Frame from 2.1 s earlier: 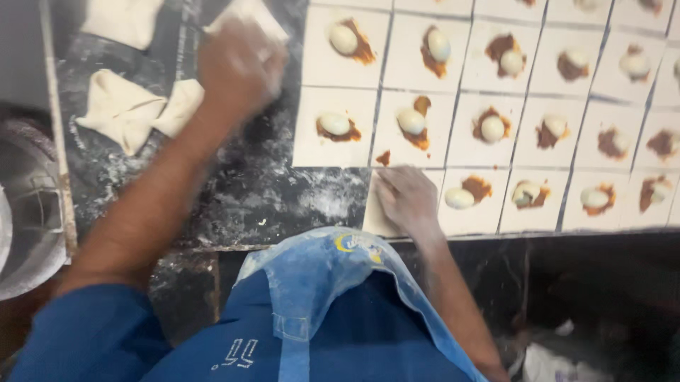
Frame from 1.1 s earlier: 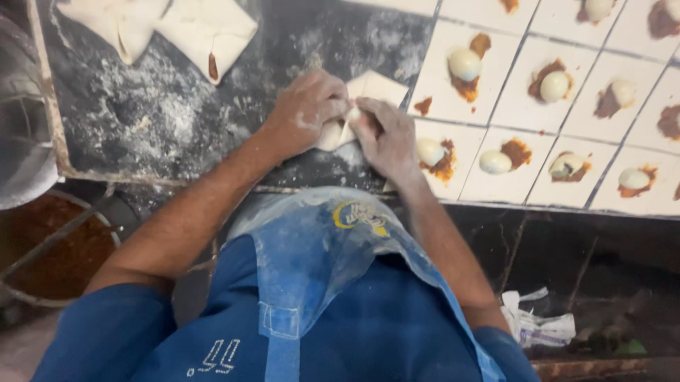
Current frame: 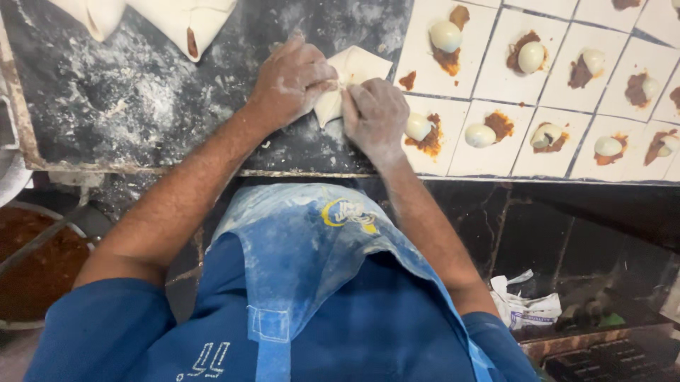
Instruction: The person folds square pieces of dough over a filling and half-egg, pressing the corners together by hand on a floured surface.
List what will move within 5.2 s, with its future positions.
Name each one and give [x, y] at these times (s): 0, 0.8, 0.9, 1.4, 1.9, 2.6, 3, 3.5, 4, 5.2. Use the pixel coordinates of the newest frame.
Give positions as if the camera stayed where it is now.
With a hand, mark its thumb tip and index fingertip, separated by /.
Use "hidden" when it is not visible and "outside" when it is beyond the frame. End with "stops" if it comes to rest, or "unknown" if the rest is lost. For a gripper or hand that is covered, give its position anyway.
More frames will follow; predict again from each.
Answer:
dough square with egg filling: [348, 83] [339, 81] [342, 78] [327, 79] [314, 83] [292, 51] [284, 42] stops
dough square with egg filling: [423, 133] [423, 133] [423, 133] [423, 133] [423, 133] [423, 133] [390, 126] [404, 129] [400, 132] [396, 140]
left hand: [333, 87]/[330, 78] [331, 77]/[325, 76] [331, 78]/[320, 74] [329, 78]/[316, 70] [327, 79]/[320, 67] [299, 63]/[300, 40] [341, 80]/[329, 72] [359, 99]/[363, 88] [358, 109]/[363, 101] [339, 154]/[349, 146]
right hand: [345, 92]/[353, 92] [371, 73]/[371, 63] [386, 67]/[388, 59] [375, 69]/[378, 65] [347, 126]/[327, 97] [426, 159]/[432, 148] [394, 156]/[400, 158] [377, 110]/[377, 100] [365, 119]/[369, 112] [371, 126]/[374, 124]

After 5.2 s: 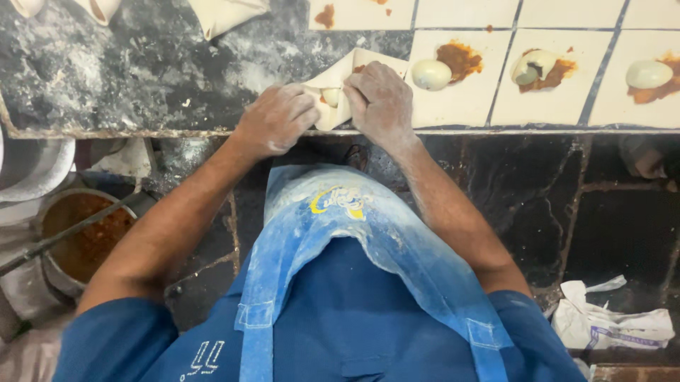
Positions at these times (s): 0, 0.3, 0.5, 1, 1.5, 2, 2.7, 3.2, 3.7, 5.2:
dough square with egg filling: [340, 93] [349, 89] [358, 84] [351, 85] [341, 88] [169, 53] [53, 80] stops
dough square with egg filling: [363, 13] [363, 13] [363, 13] [363, 13] [363, 13] outside [324, 55] [333, 71] [327, 63] [334, 80]
left hand: [310, 121]/[318, 111] [349, 94]/[340, 83] [344, 91]/[333, 80] [341, 87]/[335, 76] [333, 91]/[322, 57] [156, 45]/[132, 16] [303, 30]/[294, 21] [328, 74]/[330, 65] [271, 111]/[277, 100] [326, 64]/[327, 66]
right hand: [347, 88]/[350, 85] [364, 88]/[359, 81] [402, 73]/[402, 56] [354, 105]/[353, 93] [381, 98]/[374, 81] [380, 18]/[386, 22] [359, 80]/[360, 78] [342, 79]/[348, 53] [342, 73]/[342, 62] [369, 93]/[363, 78]

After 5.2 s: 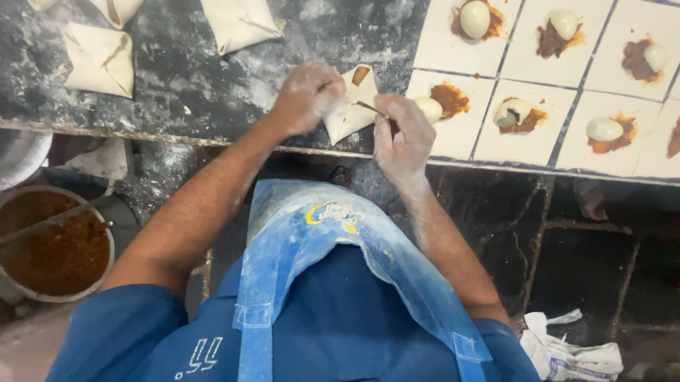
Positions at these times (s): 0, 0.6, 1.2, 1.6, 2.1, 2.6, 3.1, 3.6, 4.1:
dough square with egg filling: [353, 104] [341, 111] [330, 101] [305, 81] [329, 86] [229, 22] outside outside outside
left hand: [339, 89]/[339, 90] [335, 110]/[332, 96] [335, 110]/[328, 101] [294, 75]/[295, 62] [347, 100]/[336, 74] [278, 53]/[278, 23] outside outside [302, 32]/[299, 21]
right hand: [379, 119]/[376, 105] [367, 105]/[370, 99] [351, 142]/[338, 116] [303, 105]/[331, 40] [386, 121]/[423, 69] [370, 98]/[376, 80] [351, 76]/[354, 50] [353, 60]/[356, 38] [395, 30]/[400, 21]

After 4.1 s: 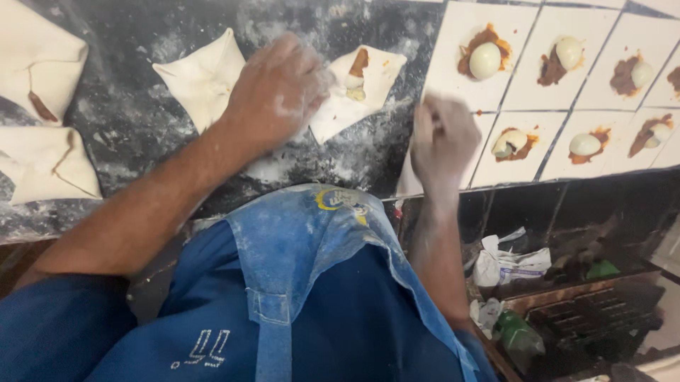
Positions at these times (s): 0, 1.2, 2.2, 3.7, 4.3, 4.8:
dough square with egg filling: [356, 90] [304, 140] [221, 123] stops
left hand: [324, 97]/[322, 85] [321, 99]/[323, 87] outside outside outside outside
right hand: [421, 105]/[425, 94] [326, 120]/[357, 47] outside outside outside outside

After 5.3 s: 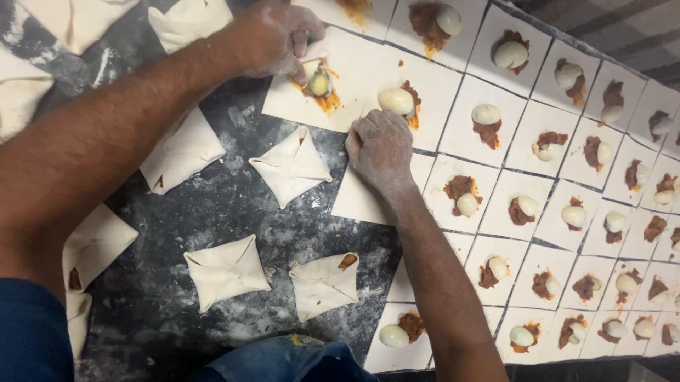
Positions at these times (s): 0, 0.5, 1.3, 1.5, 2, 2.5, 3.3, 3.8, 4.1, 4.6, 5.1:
dough square with egg filling: [319, 84] [325, 79] [325, 72] [320, 67] [332, 65] [313, 66] [296, 66] stops
dough square with egg filling: [374, 191] [374, 191] [374, 191] [374, 191] [374, 191] [374, 191] [353, 150] [345, 159] [359, 152] [353, 159] [350, 164]
left hand: [301, 79]/[317, 33] [317, 49]/[314, 40] [323, 78]/[327, 63] [290, 99]/[286, 90] [333, 70]/[330, 62] [314, 56]/[307, 56] [312, 106]/[303, 101] [343, 128]/[337, 121] [352, 143]/[359, 135] [299, 169]/[299, 164] [343, 162]/[339, 151]
right hand: [354, 132]/[357, 133] [362, 112]/[370, 127] [334, 80]/[339, 50] [333, 75]/[335, 63] [354, 74]/[346, 68] [350, 55]/[355, 57] [379, 201]/[382, 190] [367, 176]/[365, 173] [357, 157]/[359, 148] [359, 159]/[360, 153] [355, 162]/[350, 159]

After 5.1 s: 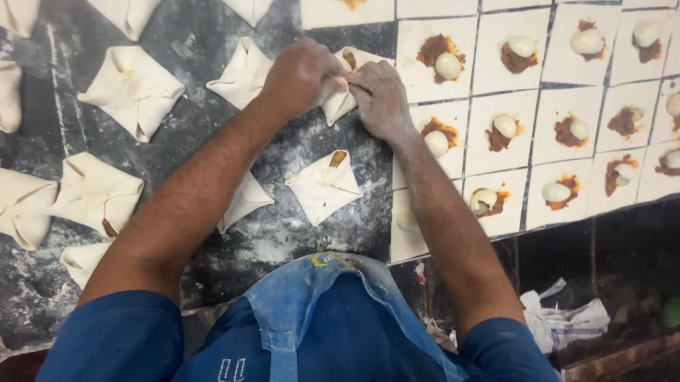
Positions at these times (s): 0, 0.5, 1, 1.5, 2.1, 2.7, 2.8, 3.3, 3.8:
dough square with egg filling: [348, 83] [343, 86] [344, 89] [320, 134] stops
dough square with egg filling: [348, 10] [348, 10] [348, 10] [318, 8] [311, 18] outside outside [331, 1] [313, 12]
left hand: [344, 85]/[336, 75] [340, 73]/[328, 59] [337, 85]/[330, 76] outside [322, 7]/[315, 2] [288, 53]/[277, 53] [322, 34]/[315, 33] [331, 2]/outside outside/[312, 2]
right hand: [358, 80]/[353, 80] [361, 75]/[361, 75] [355, 126]/[340, 112] [373, 47]/[376, 45] [347, 2]/outside outside [349, 2]/outside outside [332, 78]/[308, 27]

